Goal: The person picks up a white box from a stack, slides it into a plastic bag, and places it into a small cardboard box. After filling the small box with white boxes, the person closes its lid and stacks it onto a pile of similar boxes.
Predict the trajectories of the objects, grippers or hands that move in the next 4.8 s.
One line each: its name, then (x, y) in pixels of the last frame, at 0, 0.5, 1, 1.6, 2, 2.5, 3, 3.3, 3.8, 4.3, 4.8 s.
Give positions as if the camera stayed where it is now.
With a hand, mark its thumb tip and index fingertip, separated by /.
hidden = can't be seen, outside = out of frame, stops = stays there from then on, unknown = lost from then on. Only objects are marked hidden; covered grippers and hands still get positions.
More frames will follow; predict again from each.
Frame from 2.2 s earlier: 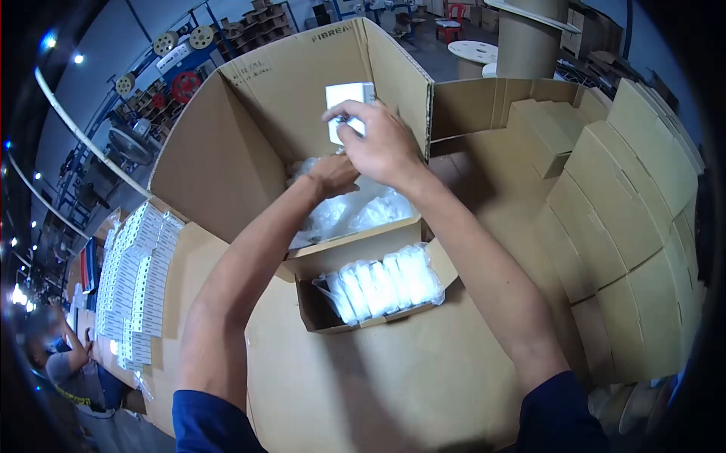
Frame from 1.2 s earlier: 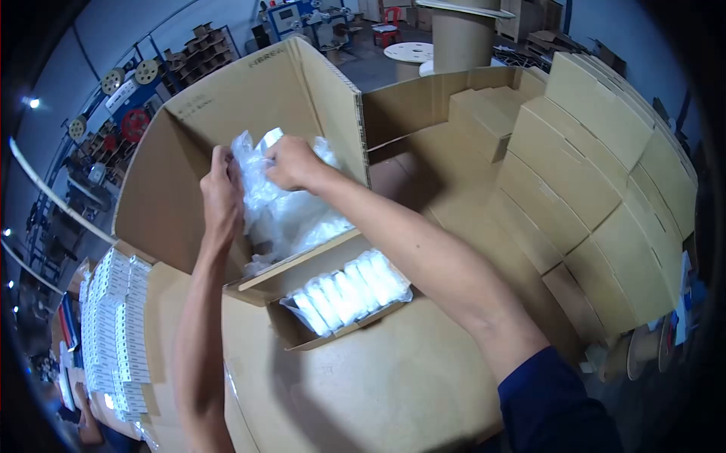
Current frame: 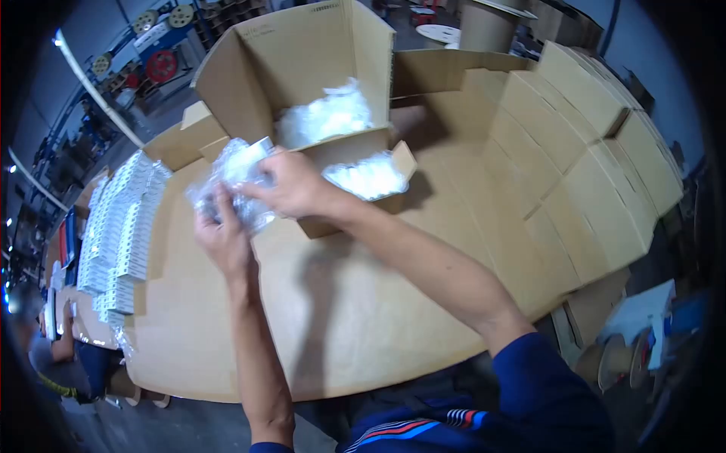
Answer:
white box with logo: (256, 159) (320, 227) (353, 262) (365, 264) (396, 248) (390, 256) (352, 222) (311, 248) (323, 259) (323, 266) (307, 258)
clear plastic bag: (230, 185) (302, 264) (333, 286) (333, 296) (343, 266) (338, 275) (347, 293) (339, 293) (339, 294) (335, 299) (317, 289)
left hand: (218, 186)/(225, 180) (282, 262)/(260, 239) (312, 261)/(303, 259) (304, 264)/(303, 271) (296, 274)/(290, 261) (348, 296)/(325, 267) (351, 302)/(336, 284) (345, 298)/(332, 280) (341, 299)/(330, 278) (308, 283)/(318, 272) (281, 280)/(294, 262)
right hand: (236, 193)/(259, 186) (316, 256)/(321, 251) (345, 282)/(350, 282) (358, 289)/(360, 283) (376, 276)/(380, 273) (373, 284)/(375, 279) (365, 231)/(390, 194) (324, 241)/(341, 222) (325, 243)/(337, 228) (324, 243)/(332, 230) (338, 273)/(339, 264)

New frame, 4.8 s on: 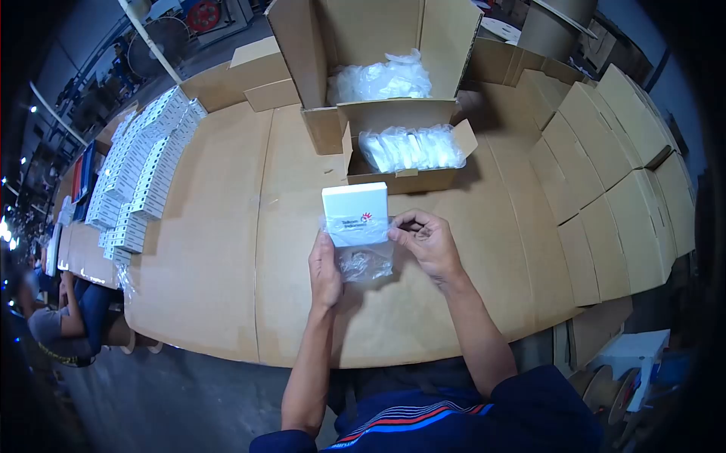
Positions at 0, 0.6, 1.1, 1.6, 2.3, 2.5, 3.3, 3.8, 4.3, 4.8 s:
white box with logo: (356, 215) (368, 233) (377, 246) (369, 248) (369, 240) (368, 238) (361, 142) (368, 146) stops
clear plastic bag: (361, 249) (368, 236) (375, 239) (369, 241) (369, 242) (370, 240) (359, 139) (368, 143) stops
left hand: (323, 234)/(338, 217) (322, 226)/(334, 201) (357, 237)/(359, 223) (334, 229)/(352, 229) (364, 249)/(360, 232) (363, 239)/(361, 220) (357, 203)/(349, 172) (353, 205)/(348, 173) (349, 218)/(341, 178) (179, 196)/(170, 177)
right hand: (387, 236)/(390, 227) (398, 228)/(398, 222) (398, 218)/(405, 220) (383, 255)/(372, 237) (388, 243)/(384, 225) (393, 239)/(389, 227) (370, 164)/(371, 146) (371, 167)/(374, 159) (364, 197)/(376, 159) (217, 174)/(205, 159)

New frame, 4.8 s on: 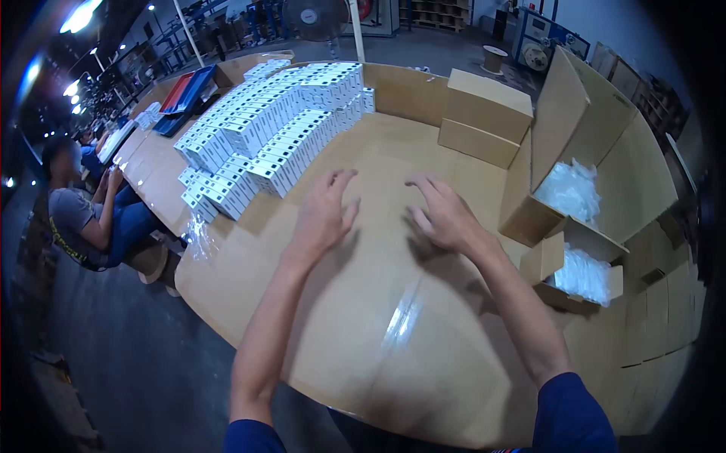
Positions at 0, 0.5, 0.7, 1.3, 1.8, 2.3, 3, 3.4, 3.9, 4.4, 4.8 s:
white box with logo: hidden hidden hidden (310, 99) (318, 105) (501, 174) (631, 198) (628, 194) (625, 175) (627, 161) (640, 165)
clear plastic bag: hidden hidden hidden hidden hidden hidden hidden (572, 190) (597, 154) (597, 160) (613, 178)
left hand: (353, 204)/(351, 174) (312, 102)/(316, 77) (311, 104)/(319, 79) (298, 105)/(300, 91) (309, 122)/(306, 110) (494, 207)/(473, 191) (560, 204)/(563, 194) (565, 199)/(562, 192) (586, 148)/(586, 148) (574, 153)/(572, 146) (614, 172)/(615, 140)
right hand: (420, 209)/(412, 183) (337, 93)/(331, 72) (335, 93)/(332, 80) (336, 99)/(332, 76) (354, 99)/(356, 75) (500, 169)/(487, 166) (627, 208)/(619, 196) (624, 205)/(617, 192) (611, 173)/(612, 159) (618, 164)/(615, 166) (632, 175)/(629, 176)

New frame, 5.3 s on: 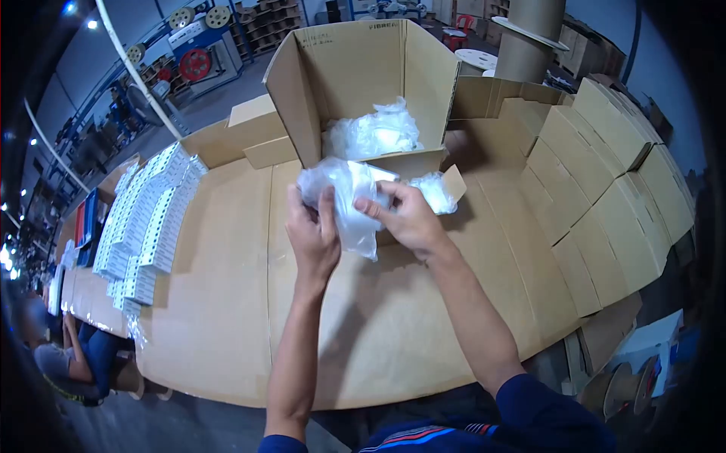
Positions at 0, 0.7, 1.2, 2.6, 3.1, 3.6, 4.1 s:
white box with logo: (373, 183) (426, 276) (424, 299) (430, 269) (375, 290) (382, 287) (387, 296)
clear plastic bag: (344, 204) (404, 312) (397, 325) stops
left hand: (326, 186)/(321, 187) (402, 309)/(396, 295) (351, 289)/(352, 284) (404, 334)/(387, 314) (405, 329)/(388, 308) (383, 315)/(381, 301) (355, 304)/(369, 298)
right hand: (354, 203)/(354, 195) (417, 302)/(421, 296) (419, 326)/(425, 318) (447, 278)/(458, 257) (402, 285)/(383, 288) (403, 268)/(381, 272) (409, 284)/(409, 261)

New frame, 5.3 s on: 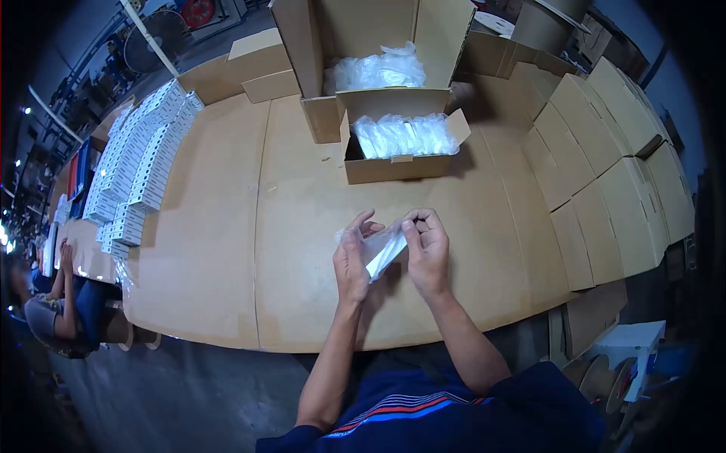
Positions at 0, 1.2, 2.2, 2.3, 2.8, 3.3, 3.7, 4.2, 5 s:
white box with logo: (385, 250) (365, 224) (404, 176) (401, 156) (354, 127) (350, 131) (347, 140) hidden hidden
clear plastic bag: (378, 247) (360, 218) (401, 173) (399, 151) (354, 122) (353, 125) (348, 137) hidden hidden
left hand: (346, 231)/(369, 214) (328, 211)/(336, 203) (351, 186)/(351, 159) (355, 181)/(351, 154) (347, 183)/(339, 154) (342, 182)/(338, 154) (341, 187)/(337, 155) (242, 214)/(236, 192) (150, 127)/(143, 110)
right hand: (403, 221)/(404, 217) (382, 233)/(372, 212) (419, 180)/(426, 174) (415, 162)/(424, 155) (355, 138)/(361, 129) (342, 151)/(351, 145) (351, 181)/(352, 148) (298, 161)/(284, 130) (164, 116)/(153, 103)

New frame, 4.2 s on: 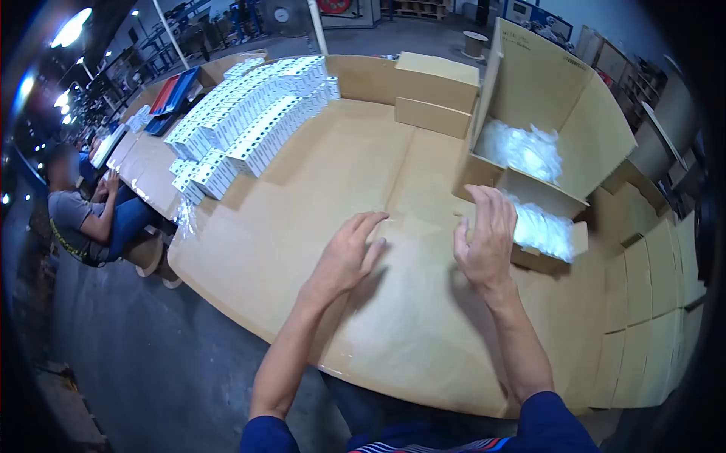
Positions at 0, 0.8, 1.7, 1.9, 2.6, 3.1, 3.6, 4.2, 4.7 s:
white box with logo: hidden (290, 83) (285, 87) (282, 87) (393, 132) (564, 132) (582, 138) (565, 179) (506, 283)
clear plastic bag: hidden hidden hidden hidden hidden hidden (541, 140) (523, 203) (464, 300)
left hand: (383, 242)/(385, 217) (284, 92)/(284, 71) (276, 90)/(277, 79) (273, 96)/(272, 84) (378, 165)/(375, 148) (510, 150)/(522, 152) (535, 125)/(532, 123) (506, 180)/(499, 180) (438, 277)/(431, 261)
right hand: (466, 222)/(471, 188) (303, 88)/(296, 69) (298, 83)/(294, 65) (299, 79)/(293, 62) (391, 143)/(383, 141) (566, 150)/(556, 144) (564, 156)/(571, 131) (551, 200)/(548, 208) (484, 307)/(483, 305)

